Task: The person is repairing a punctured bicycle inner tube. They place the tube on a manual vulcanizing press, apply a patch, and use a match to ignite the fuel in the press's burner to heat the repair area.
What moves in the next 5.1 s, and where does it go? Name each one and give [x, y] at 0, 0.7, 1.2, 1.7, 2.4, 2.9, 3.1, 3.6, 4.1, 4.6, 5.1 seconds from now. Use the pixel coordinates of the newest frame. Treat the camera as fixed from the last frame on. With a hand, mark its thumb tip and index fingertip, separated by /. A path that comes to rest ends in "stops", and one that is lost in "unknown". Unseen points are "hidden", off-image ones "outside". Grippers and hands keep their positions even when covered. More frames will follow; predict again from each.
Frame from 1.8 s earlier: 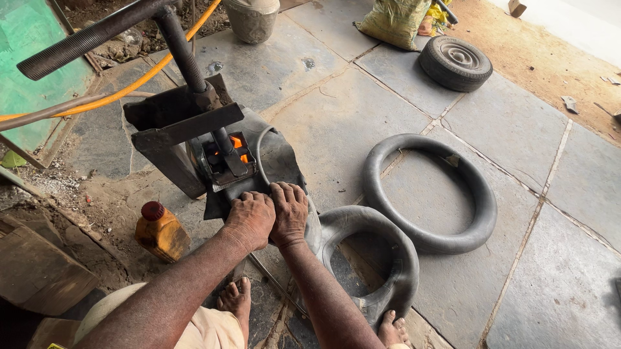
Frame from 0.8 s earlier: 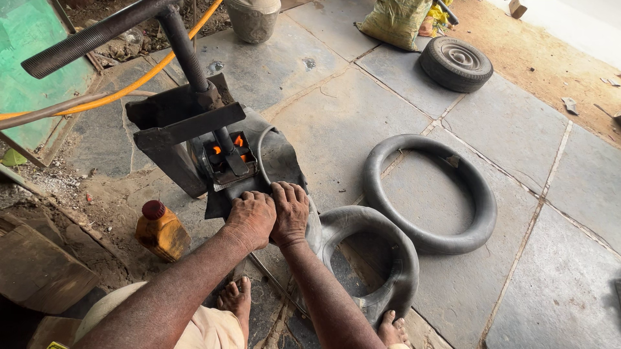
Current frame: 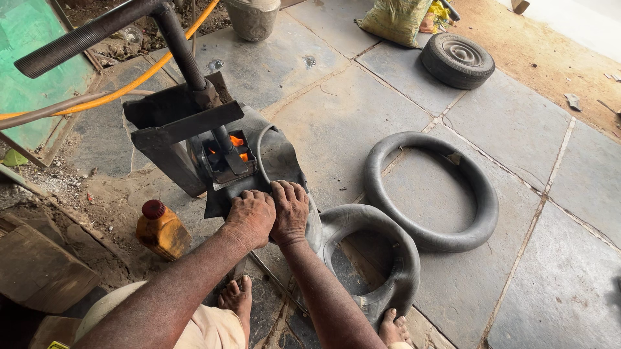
deflated black inner tube: [278, 174] [276, 174] [275, 174] [270, 172] [274, 185] stops
left hand: [261, 235]/[261, 193] [261, 234]/[260, 193] [261, 231]/[260, 193] [259, 213]/[258, 188] [266, 225]/[267, 193] [263, 233]/[267, 202] [261, 224]/[265, 195] [262, 228]/[266, 200] [259, 231]/[265, 200] [259, 227]/[265, 194] [258, 226]/[266, 193]
right hand: [266, 201]/[273, 182] [266, 201]/[273, 182] [264, 203]/[272, 182] [268, 198]/[272, 180] [218, 263]/[216, 232] [221, 290]/[217, 238] stops

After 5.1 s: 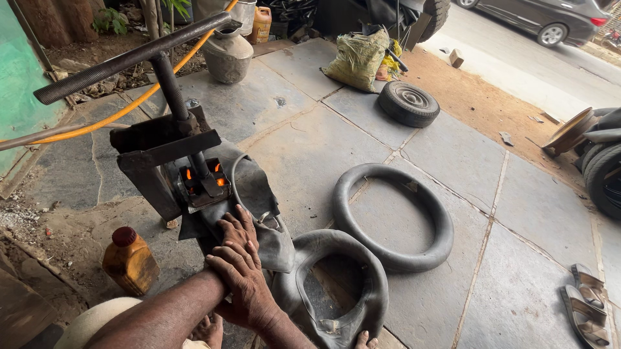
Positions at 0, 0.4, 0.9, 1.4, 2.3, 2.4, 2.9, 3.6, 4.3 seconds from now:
right hand: [203, 303]/[207, 256] [203, 303]/[206, 257] [204, 304]/[206, 257] [205, 303]/[206, 257] [206, 303]/[206, 257] [206, 303]/[206, 257] [208, 297]/[208, 253] [251, 255]/[267, 217] [253, 257]/[266, 220]

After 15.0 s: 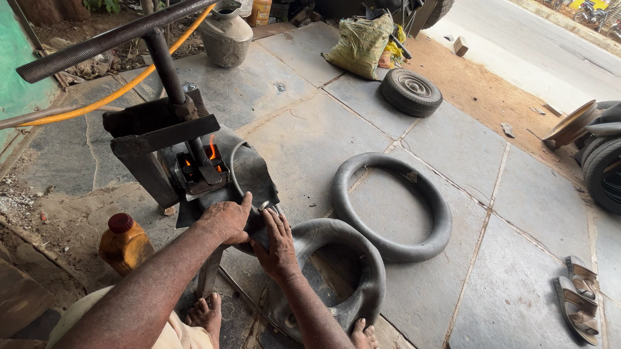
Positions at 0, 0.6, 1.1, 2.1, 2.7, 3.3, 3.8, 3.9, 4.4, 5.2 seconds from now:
left hand: [245, 242]/[245, 194] [244, 241]/[245, 193] [244, 241]/[244, 193] [245, 242]/[245, 194] [245, 242]/[245, 194] [244, 240]/[245, 194] [249, 231]/[248, 204] [249, 234]/[250, 201] [238, 251]/[258, 195] [264, 216]/[256, 199]

